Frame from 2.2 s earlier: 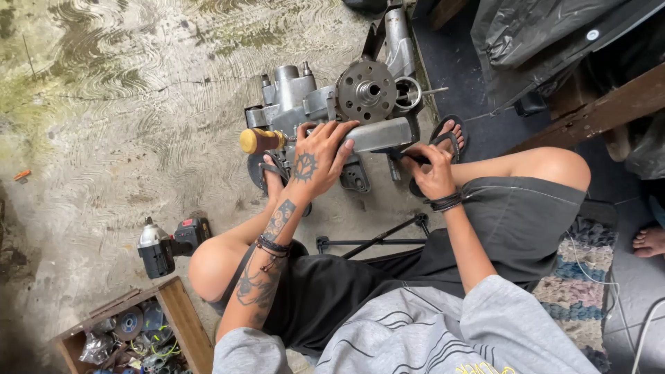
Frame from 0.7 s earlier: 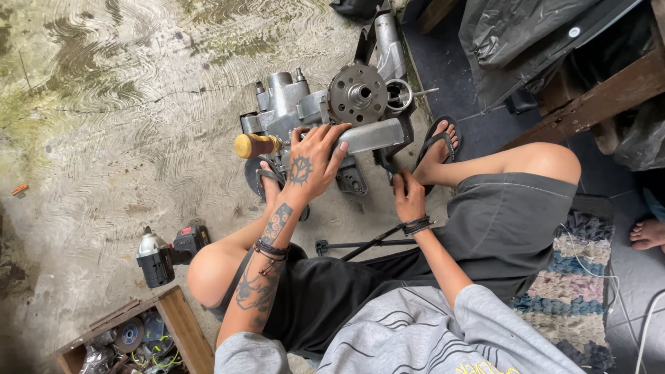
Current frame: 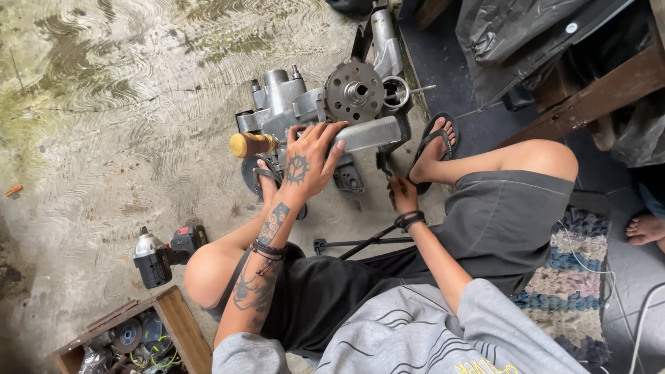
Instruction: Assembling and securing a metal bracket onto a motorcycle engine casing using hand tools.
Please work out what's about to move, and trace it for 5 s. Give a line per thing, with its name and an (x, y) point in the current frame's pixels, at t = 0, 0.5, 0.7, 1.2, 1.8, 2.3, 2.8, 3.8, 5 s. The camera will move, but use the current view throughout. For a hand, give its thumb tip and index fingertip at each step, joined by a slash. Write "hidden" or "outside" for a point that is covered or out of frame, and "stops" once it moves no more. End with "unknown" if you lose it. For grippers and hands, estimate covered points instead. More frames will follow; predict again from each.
small black wire brush: (388, 170) (373, 166) (378, 167) (338, 185) (324, 187) (332, 183) (344, 189) (338, 180) (367, 165)
left hand: (343, 141)/(347, 124) (345, 140)/(348, 123) (345, 141)/(347, 124) (344, 141)/(347, 124) (331, 135)/(350, 124) (338, 144)/(350, 128) stops
right hand: (394, 175)/(389, 189) (374, 175)/(365, 182) (379, 177)/(371, 181) (330, 178)/(345, 190) (330, 192)/(336, 207) (332, 173)/(334, 197) (343, 185)/(346, 200) (339, 176)/(344, 196) (373, 163)/(377, 186)

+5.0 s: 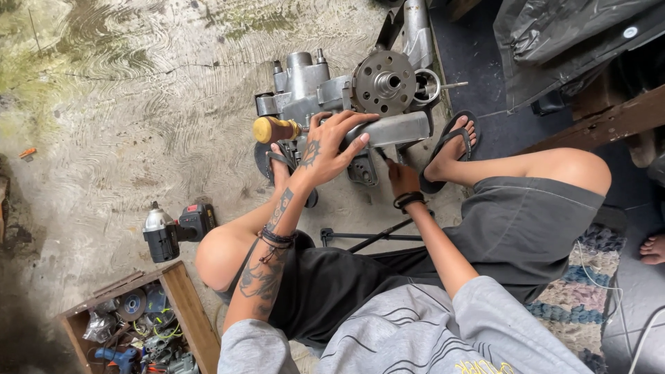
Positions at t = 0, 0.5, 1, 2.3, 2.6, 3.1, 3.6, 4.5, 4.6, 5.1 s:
small black wire brush: (384, 158) (365, 165) (354, 179) (362, 172) (369, 159) (371, 162) (374, 170) (374, 168) (375, 166) (364, 172)
right hand: (390, 156)/(392, 180) (372, 153)/(362, 175) (354, 170)/(352, 185) (366, 180)/(361, 186) (375, 160)/(366, 172) (370, 147)/(367, 165) (379, 169)/(373, 172) (373, 166)/(374, 167) (370, 164)/(369, 168) (359, 159)/(359, 164)

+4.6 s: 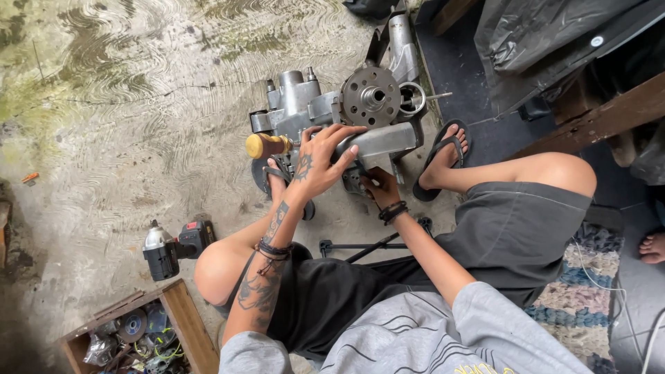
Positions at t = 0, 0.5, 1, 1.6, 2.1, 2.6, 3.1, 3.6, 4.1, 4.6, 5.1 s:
small black wire brush: (369, 177) (358, 182) (374, 187) (383, 178) (386, 172) (385, 175) (380, 167) (390, 173) (392, 172) (380, 194) (387, 200)
left hand: (356, 147)/(365, 129) (355, 147)/(364, 129) (356, 147)/(365, 129) (355, 148)/(365, 129) (355, 146)/(366, 129) (356, 146)/(365, 128) (358, 189)/(341, 182) (356, 158)/(340, 152) (366, 156)/(346, 150) (342, 163)/(333, 156) (347, 163)/(341, 157)
right hand: (364, 174)/(363, 178) (353, 170)/(353, 175) (373, 187)/(375, 187) (377, 170)/(377, 169) (378, 167)/(379, 166) (378, 172)/(379, 170) (383, 171)/(381, 164) (406, 163)/(404, 155) (399, 148)/(407, 145) stops

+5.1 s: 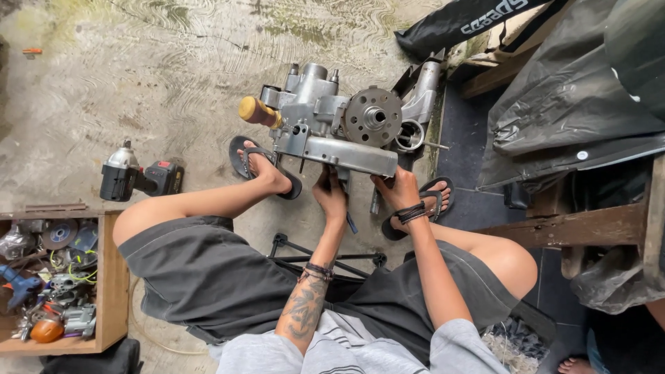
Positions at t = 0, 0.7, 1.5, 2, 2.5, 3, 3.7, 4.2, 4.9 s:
small black wire brush: (348, 216) (339, 207) (339, 178) (339, 180) (356, 183) (355, 182) (307, 178) (291, 171) (335, 178)
left hand: (327, 166)/(324, 159) (338, 169)/(341, 169) (327, 186)/(330, 179) (337, 178)/(336, 182) (361, 181)/(364, 176) (358, 176)/(363, 175) (310, 183)/(308, 187) (291, 165)/(293, 164) (343, 178)/(345, 175)
right hand: (374, 175)/(385, 173) (376, 173)/(380, 170) (373, 173)/(378, 174) (375, 173)/(377, 177) (376, 175)/(378, 177) (373, 179)/(378, 178) (372, 181)/(373, 176) (371, 184)/(371, 179) (371, 186)/(371, 181)

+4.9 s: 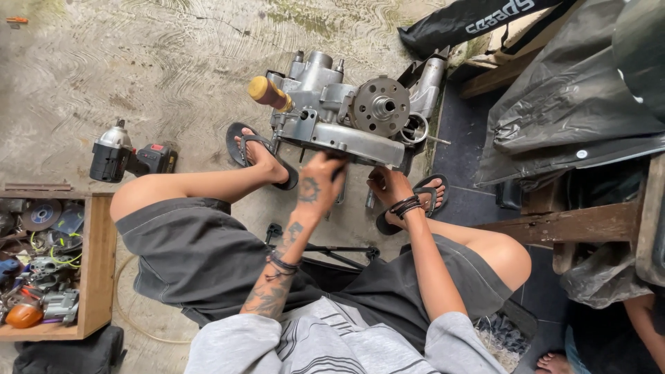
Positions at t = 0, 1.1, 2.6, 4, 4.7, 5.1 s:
small black wire brush: (338, 171) (371, 182) (349, 178) (356, 179) (336, 163) (329, 168)
left hand: (346, 172)/(347, 169) (344, 186)/(347, 176) (340, 143)/(353, 120) stops
right hand: (370, 182)/(371, 178) (370, 180)/(365, 188) (359, 166)/(356, 173) (367, 166)/(361, 171) (331, 156)/(331, 159) (317, 160)/(317, 165)

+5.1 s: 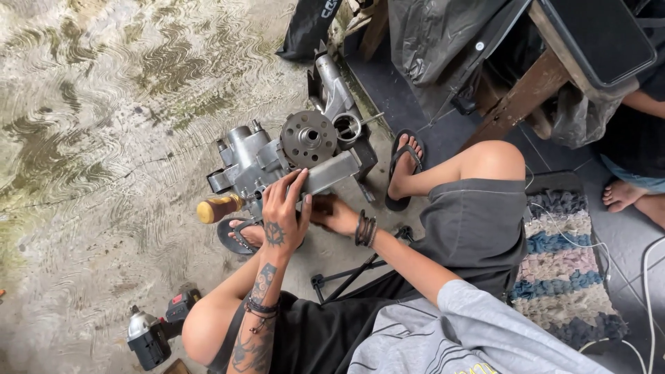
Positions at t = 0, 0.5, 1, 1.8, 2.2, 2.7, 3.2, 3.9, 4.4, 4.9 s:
small black wire brush: (318, 211) (508, 99) (456, 141) (359, 188) (347, 191) (327, 208) (350, 199) (360, 186) (357, 196) (362, 206)
left hand: (307, 194)/(305, 170) (308, 193)/(303, 170) (307, 193)/(305, 170) (305, 196)/(305, 172) (300, 211)/(304, 174) (294, 210)/(303, 173) (298, 194)/(304, 173) (301, 190)/(303, 173) stops
right hand: (305, 213)/(307, 216) (476, 120)/(515, 114) (437, 149)/(460, 134) (341, 185)/(347, 182) (329, 188)/(339, 186) (317, 203)/(323, 213) (349, 189)/(359, 212) (364, 184)/(365, 195) (362, 193)/(358, 204) (370, 194)/(361, 209)

